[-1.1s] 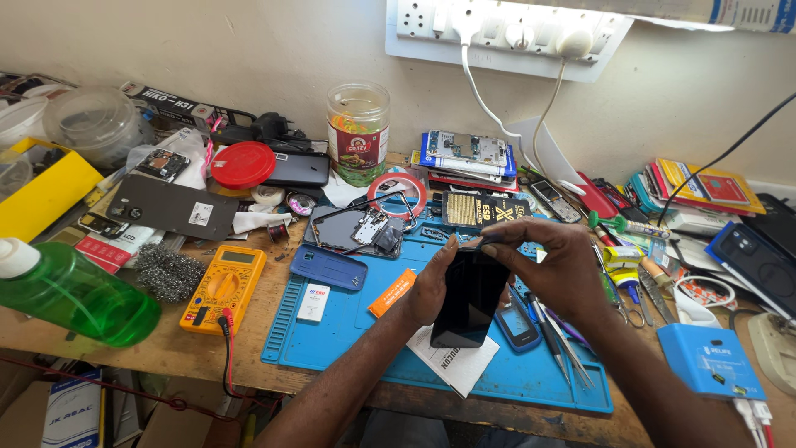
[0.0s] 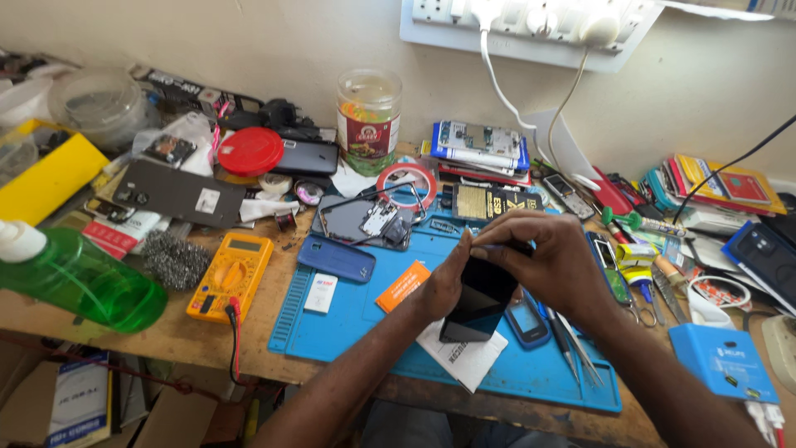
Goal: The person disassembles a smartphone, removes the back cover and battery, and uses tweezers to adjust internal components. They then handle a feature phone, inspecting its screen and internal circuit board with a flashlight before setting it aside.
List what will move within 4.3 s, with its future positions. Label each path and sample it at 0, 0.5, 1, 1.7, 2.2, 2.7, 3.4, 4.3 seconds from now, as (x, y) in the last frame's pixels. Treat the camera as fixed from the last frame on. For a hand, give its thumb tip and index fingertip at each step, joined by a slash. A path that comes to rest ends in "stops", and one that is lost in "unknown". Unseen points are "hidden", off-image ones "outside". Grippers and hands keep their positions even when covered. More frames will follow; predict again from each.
black smartphone: (480, 296) (482, 289) (480, 295) (479, 286) (479, 282) (473, 282) stops
thin metal pry tool: hidden hidden hidden (502, 228) (528, 227) (519, 229) stops
left hand: (464, 242)/(500, 242) (472, 225)/(522, 256) (468, 230)/(517, 258) (457, 232)/(516, 253) (449, 228)/(517, 235) (442, 229)/(511, 242) stops
right hand: (484, 255)/(477, 243) (506, 245)/(492, 233) (495, 257)/(473, 245) (502, 242)/(490, 232) (523, 239)/(520, 228) (514, 246)/(510, 235) stops

